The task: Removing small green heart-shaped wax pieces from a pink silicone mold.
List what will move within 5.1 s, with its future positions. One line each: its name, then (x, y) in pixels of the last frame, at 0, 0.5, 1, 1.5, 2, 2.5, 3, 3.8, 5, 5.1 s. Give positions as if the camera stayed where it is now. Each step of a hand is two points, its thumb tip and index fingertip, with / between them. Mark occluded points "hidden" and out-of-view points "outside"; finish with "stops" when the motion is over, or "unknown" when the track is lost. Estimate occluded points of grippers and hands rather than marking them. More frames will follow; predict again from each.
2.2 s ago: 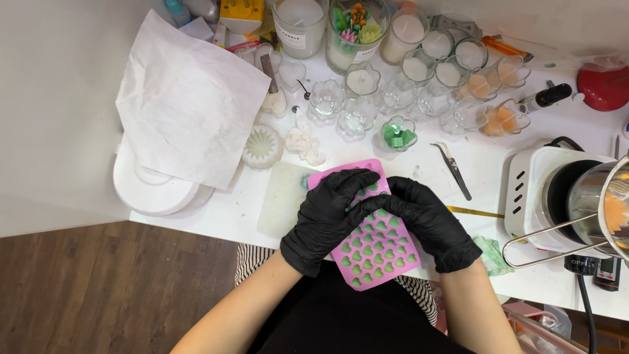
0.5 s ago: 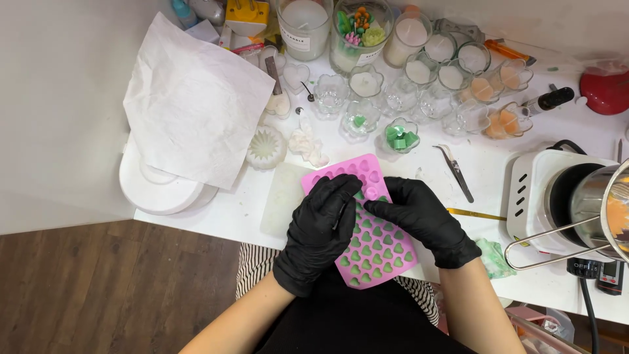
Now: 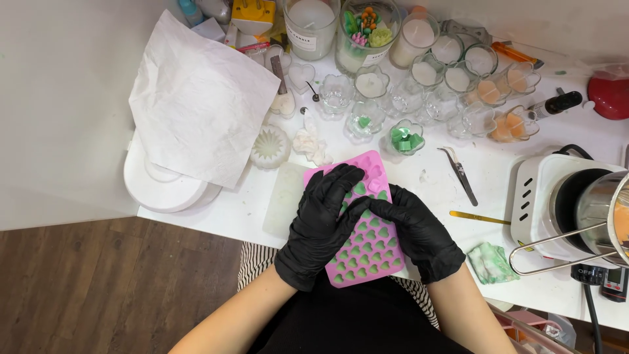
pink silicone heart mold: (358, 220) (359, 227) (366, 223) (374, 222) (372, 222) (373, 227) (375, 214) (377, 217) (388, 213) (386, 213)
small green wax heart: (360, 188) (357, 190) (367, 109) (367, 109) (367, 109) hidden hidden hidden hidden hidden
small green wax heart: hidden hidden (366, 198) (371, 196) (362, 170) hidden hidden hidden hidden hidden
small green wax heart: hidden hidden hidden hidden hidden (362, 197) (365, 189) (364, 174) hidden hidden
left hand: (365, 203)/(359, 173) (366, 199)/(365, 177) (364, 127)/(367, 90) (378, 207)/(374, 176) (375, 176)/(375, 158) (359, 144)/(362, 117) (373, 209)/(365, 177) (374, 183)/(375, 166) (387, 195)/(386, 164) (385, 191)/(386, 164)
right hand: (375, 206)/(363, 187) (373, 214)/(361, 191) (387, 211)/(377, 196) (400, 204)/(387, 195) (402, 207)/(389, 193) (389, 221)/(384, 197) (398, 203)/(391, 186) (406, 205)/(396, 183) (427, 209)/(412, 193) (426, 209)/(413, 195)

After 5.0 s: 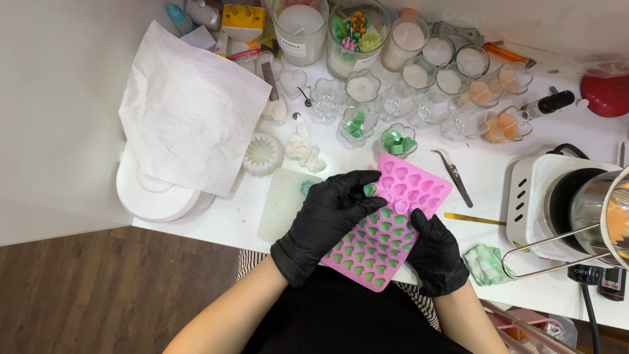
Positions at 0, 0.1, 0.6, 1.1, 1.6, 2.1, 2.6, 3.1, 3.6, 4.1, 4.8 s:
pink silicone heart mold: (383, 222) (381, 222) (383, 225) (386, 228) (388, 223) (397, 220) (396, 228) (396, 213) (384, 214) (377, 227) (366, 221)
small green wax heart: hidden hidden hidden (372, 208) (371, 192) (373, 190) hidden hidden hidden hidden hidden
small green wax heart: hidden hidden hidden hidden (383, 198) (386, 198) (396, 208) (388, 196) (382, 203) (383, 217) hidden
left hand: (380, 206)/(379, 175) (377, 202)/(378, 175) (375, 195)/(376, 176) (364, 191)/(375, 179) (355, 131)/(350, 100) (383, 208)/(376, 179) (389, 218)/(386, 202) (370, 194)/(371, 186) (369, 202)/(374, 193) (364, 212)/(367, 206) (345, 197)/(338, 198)
right hand: (423, 216)/(408, 200) (422, 216)/(409, 202) (420, 211)/(403, 199) (422, 215)/(405, 202) (412, 213)/(410, 194) (421, 213)/(409, 197) (427, 209)/(407, 199) (421, 205)/(432, 176) (372, 217)/(392, 183) (370, 223)/(377, 191) (391, 158)/(389, 133)

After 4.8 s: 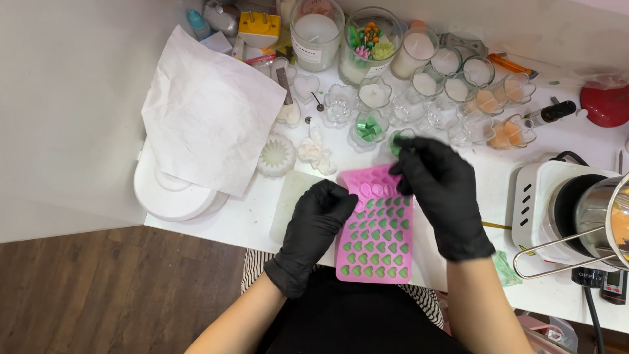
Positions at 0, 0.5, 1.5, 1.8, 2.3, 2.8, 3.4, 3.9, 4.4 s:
pink silicone heart mold: (376, 225) (377, 224) (376, 221) (373, 222) (366, 221) (367, 215) stops
small green wax heart: (371, 204) (389, 208) hidden hidden hidden hidden hidden hidden hidden
small green wax heart: hidden hidden (379, 198) (385, 200) (388, 205) (386, 140) hidden hidden hidden
left hand: (356, 201)/(348, 203) (362, 204)/(359, 204) (368, 201)/(362, 196) (367, 199)/(363, 196) (359, 199)/(352, 178) (372, 200)/(364, 182) (359, 193)/(344, 171) (361, 200)/(354, 172) (367, 201)/(363, 183)
right hand: (402, 164)/(401, 139) (376, 227)/(386, 182) (391, 154)/(397, 120) (382, 213)/(384, 179) (370, 216)/(379, 176) (376, 160)/(372, 125) (379, 213)/(385, 173) (381, 195)/(376, 169) (401, 168)/(407, 148)

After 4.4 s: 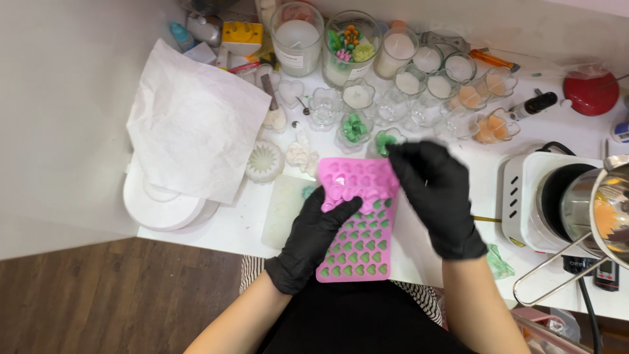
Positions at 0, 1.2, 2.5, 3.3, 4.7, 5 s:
pink silicone heart mold: (357, 218) (369, 235) (389, 230) (390, 236) (392, 234) (396, 239)
small green wax heart: hidden (402, 216) (427, 220) (415, 224) hidden hidden
left hand: (359, 204)/(355, 186) (362, 220)/(367, 203) (364, 143)/(363, 124) (415, 238)/(426, 206) (387, 204)/(380, 181) (388, 216)/(393, 189)
right hand: (391, 170)/(396, 149) (380, 149)/(383, 106) (423, 237)/(427, 225) (420, 245)/(424, 226) (423, 224)/(428, 198) (417, 214)/(426, 203)

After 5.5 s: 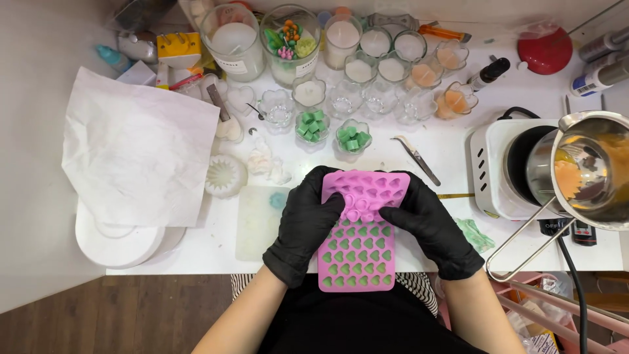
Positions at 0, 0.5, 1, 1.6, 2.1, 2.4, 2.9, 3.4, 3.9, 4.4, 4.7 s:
pink silicone heart mold: (360, 229) (362, 230) (358, 232) (361, 225) (359, 232) (355, 231) (358, 233) (365, 231) (358, 222) (366, 222) (367, 219)
left hand: (340, 198)/(341, 175) (351, 205)/(352, 183) (346, 196)/(341, 184) (358, 214)/(354, 184) (356, 208)/(349, 188) (348, 205)/(345, 184) (347, 205)/(347, 188) (349, 216)/(356, 192) (328, 201)/(334, 178) (332, 206)/(333, 182) (334, 208)/(335, 183)
right hand: (383, 212)/(378, 183) (377, 202)/(381, 176) (359, 208)/(369, 180) (377, 201)/(375, 179) (362, 204)/(377, 163) (368, 210)/(374, 166) (368, 205)/(366, 173) (375, 192)/(374, 165) (398, 200)/(385, 183) (380, 204)/(379, 185) (387, 197)/(386, 177)

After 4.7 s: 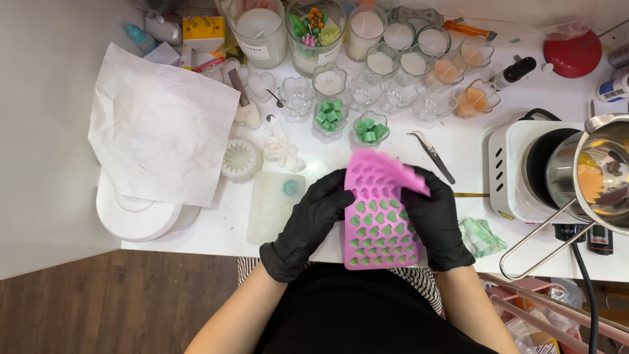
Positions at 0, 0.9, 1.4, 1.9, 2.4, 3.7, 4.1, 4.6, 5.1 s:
pink silicone heart mold: (381, 211) (391, 214) (361, 212) (333, 219) (332, 200) (342, 195) stops
small green wax heart: hidden hidden (358, 217) (358, 213) (400, 90) stops
small green wax heart: hidden hidden hidden hidden (333, 193) (422, 95) (401, 91) stops
left hand: (351, 198)/(352, 173) (359, 217)/(357, 210) (345, 219)/(343, 213) (338, 213)/(335, 209) (313, 187)/(310, 189) (332, 192)/(323, 186) (326, 185)/(313, 189) (333, 190)/(316, 193) (324, 191)/(314, 195)
right hand: (402, 192)/(402, 171) (431, 207)/(430, 181) (364, 240)/(366, 186) (345, 227)/(341, 179) (413, 101)/(423, 59) (404, 106)/(415, 64) (382, 172)/(377, 142) (347, 213)/(347, 170) (344, 213)/(346, 174)

